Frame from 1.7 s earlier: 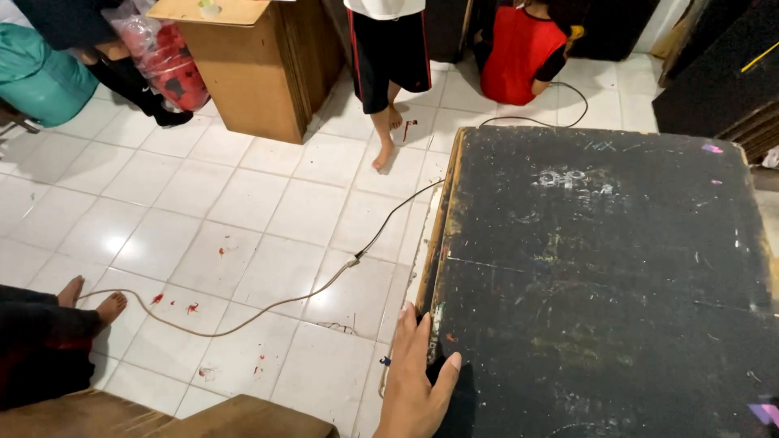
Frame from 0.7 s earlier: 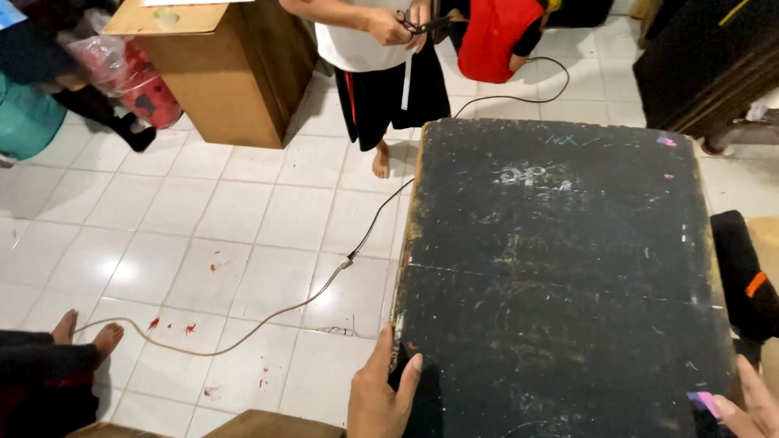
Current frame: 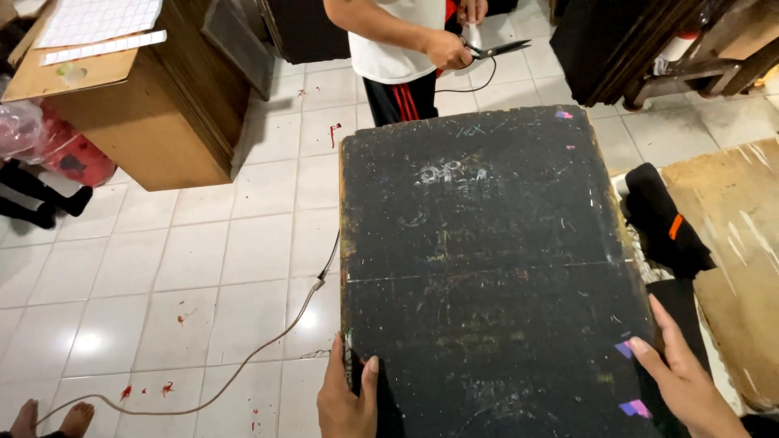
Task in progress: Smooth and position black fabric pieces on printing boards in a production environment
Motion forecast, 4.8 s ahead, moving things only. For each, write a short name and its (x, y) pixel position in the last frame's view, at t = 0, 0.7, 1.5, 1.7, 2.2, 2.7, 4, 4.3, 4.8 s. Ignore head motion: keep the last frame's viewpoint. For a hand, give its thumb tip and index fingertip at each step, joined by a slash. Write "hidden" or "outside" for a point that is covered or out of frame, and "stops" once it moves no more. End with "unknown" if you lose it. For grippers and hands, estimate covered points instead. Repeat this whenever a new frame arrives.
black board with faint white print: (493, 274) (498, 282) (495, 280) (492, 280) (474, 282) (476, 282) (486, 279) (493, 281) (493, 281)
curved black fabric piece: (679, 322) (679, 322) (679, 322) (679, 322) (679, 322) (679, 322) (679, 322) (679, 322) (679, 355)
left hand: (373, 359)/(337, 335) (376, 367)/(350, 338) (412, 311)/(365, 286) (497, 240)/(471, 204) (501, 116)/(471, 124) (500, 113)/(470, 122) (536, 341)/(487, 297) stops
right hand: (637, 339)/(652, 298) (642, 344)/(659, 296) (656, 346)/(653, 299) (655, 342)/(651, 300) (646, 343)/(648, 304) (645, 341)/(649, 303) (668, 384)/(660, 373) (651, 399)/(638, 386) (678, 349)/(679, 357)

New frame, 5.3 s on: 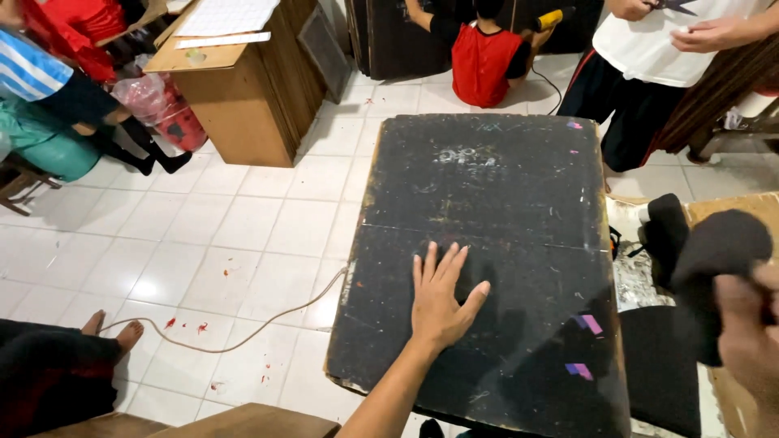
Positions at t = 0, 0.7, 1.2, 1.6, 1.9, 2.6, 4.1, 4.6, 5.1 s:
curved black fabric piece: (718, 274) (430, 329) (476, 238) (500, 254) (471, 171) (477, 160) (483, 167) (483, 174) (479, 177)
left hand: (483, 284)/(463, 246) (454, 324)/(424, 331) (387, 275)/(378, 275) (333, 190)/(334, 189) (371, 118)/(367, 140) (400, 187)/(393, 177) (397, 202)/(397, 202) (394, 210)/(395, 214) (392, 215)/(392, 220)
right hand: (692, 295)/(703, 275) (480, 308)/(483, 293) (614, 252)/(611, 259) (694, 282)/(695, 272) (619, 139)/(630, 152) (574, 191)/(569, 196) (578, 227)/(582, 232) (583, 242)/(584, 245) (579, 244)/(578, 249)

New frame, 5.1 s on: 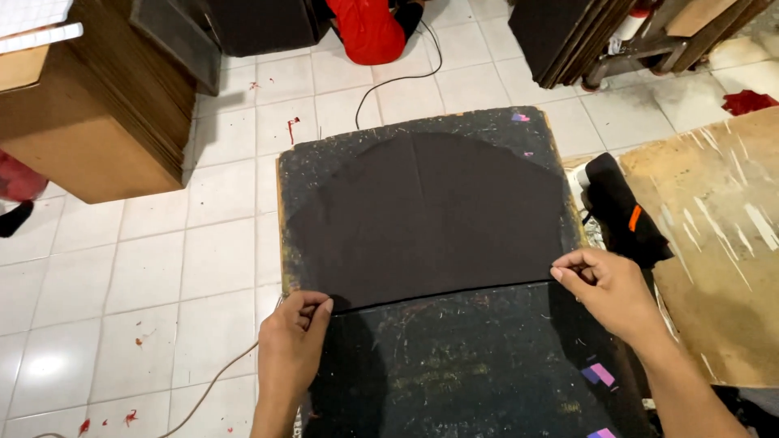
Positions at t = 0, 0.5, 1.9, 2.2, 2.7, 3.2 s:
left hand: (327, 304)/(329, 307) (328, 307)/(330, 309) (378, 285)/(334, 245) (481, 276)/(456, 212) (395, 223)/(356, 183) (383, 254)/(335, 220)
right hand: (558, 270)/(557, 274) (561, 275)/(561, 275) (555, 224)/(575, 186) (455, 278)/(450, 226) (423, 250)/(409, 201) (418, 248)/(423, 204)

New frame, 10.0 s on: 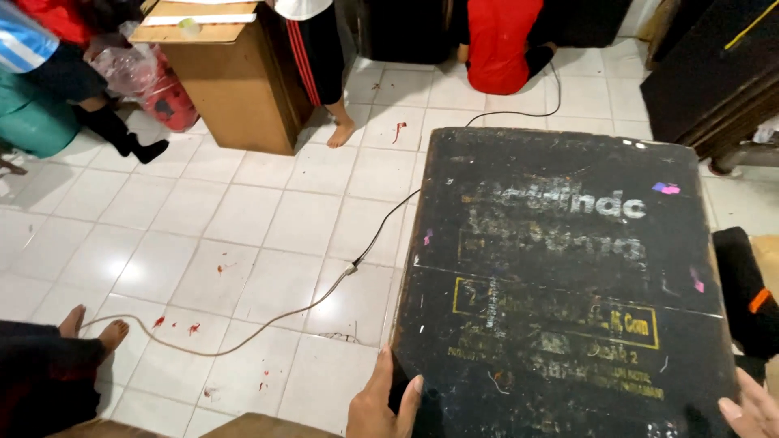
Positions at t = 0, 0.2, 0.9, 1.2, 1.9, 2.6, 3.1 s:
black board with yellow and white lettering: (562, 292) (556, 294) (557, 292) (548, 299) stops
left hand: (418, 379)/(385, 344) (420, 365)/(383, 342) (416, 367)/(389, 337) (503, 405)/(458, 338) (494, 384)/(490, 358) outside/(510, 363) outside/(526, 430)
right hand: (717, 407)/(729, 371) (711, 417)/(732, 371) (713, 398)/(729, 359) (720, 379)/(748, 341) (585, 131)/(588, 137) outside outside

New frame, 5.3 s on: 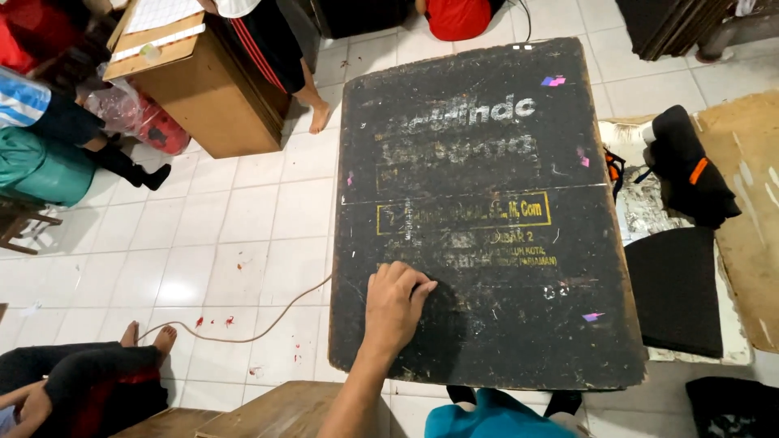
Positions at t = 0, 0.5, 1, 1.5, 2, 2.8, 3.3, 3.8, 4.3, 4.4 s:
curved black fabric piece: (672, 290) (672, 290) (672, 290) (687, 288) (777, 194) (366, 332) (462, 223) (430, 134) (428, 36) (432, 69)

